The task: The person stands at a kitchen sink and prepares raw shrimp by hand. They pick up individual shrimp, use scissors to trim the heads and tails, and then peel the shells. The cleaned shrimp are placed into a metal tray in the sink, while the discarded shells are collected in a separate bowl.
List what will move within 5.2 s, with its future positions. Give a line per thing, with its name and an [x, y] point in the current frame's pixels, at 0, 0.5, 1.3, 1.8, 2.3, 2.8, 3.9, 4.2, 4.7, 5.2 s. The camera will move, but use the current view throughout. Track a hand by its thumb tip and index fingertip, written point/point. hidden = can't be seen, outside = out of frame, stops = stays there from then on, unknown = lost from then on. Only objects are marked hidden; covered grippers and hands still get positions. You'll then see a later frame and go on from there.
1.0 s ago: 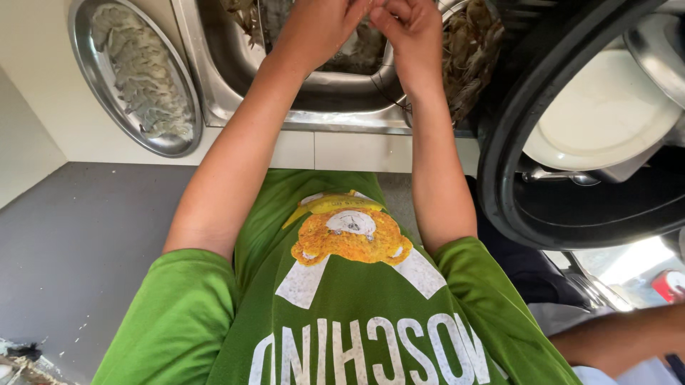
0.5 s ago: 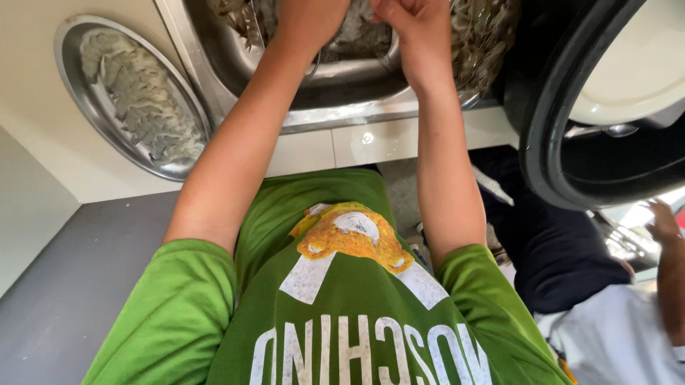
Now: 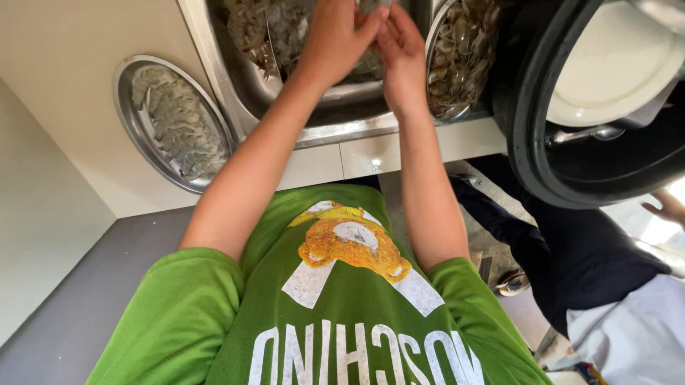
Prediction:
raw peeled shrimp: [377, 7] [372, 18] [370, 29] [372, 36] [352, 21] [362, 17] [357, 20] [355, 21] [354, 22] [352, 33]
metal scissors: [283, 60] [283, 60] [283, 60] [283, 60] [287, 60] [309, 88] [323, 85] [317, 80] [318, 77] [314, 56]
left hand: [382, 11]/outside outside/[366, 5] [368, 2]/[366, 5] [292, 8]/[291, 24] [304, 76]/[290, 71] [339, 105]/[336, 93] [343, 105]/[340, 101] [339, 101]/[340, 95] [338, 97]/[339, 91] [339, 59]/[332, 60]
right hand: [380, 26]/[378, 3] [369, 45]/[377, 14] [372, 50]/[372, 25] [376, 55]/[372, 27] [379, 11]/outside [378, 6]/outside [372, 11]/[366, 8] [366, 19]/[361, 1] [364, 23]/[359, 1] [362, 32]/[356, 12]

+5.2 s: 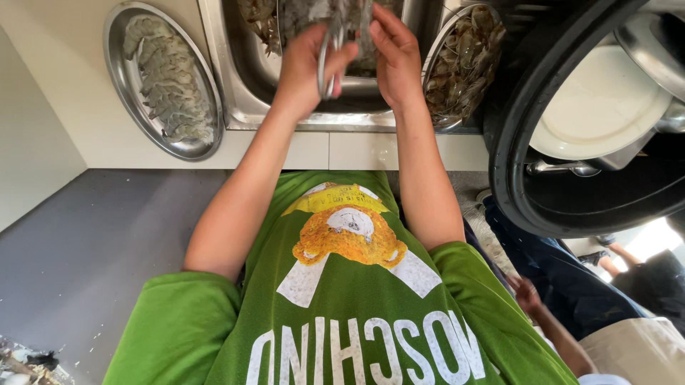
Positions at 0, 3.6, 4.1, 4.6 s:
raw peeled shrimp: [365, 27] [415, 31] [406, 28] [402, 25]
metal scissors: [333, 45] [297, 40] stops
right hand: [376, 27]/[372, 6] [424, 40]/[417, 24] [414, 34]/[410, 21] [412, 30]/[403, 19]

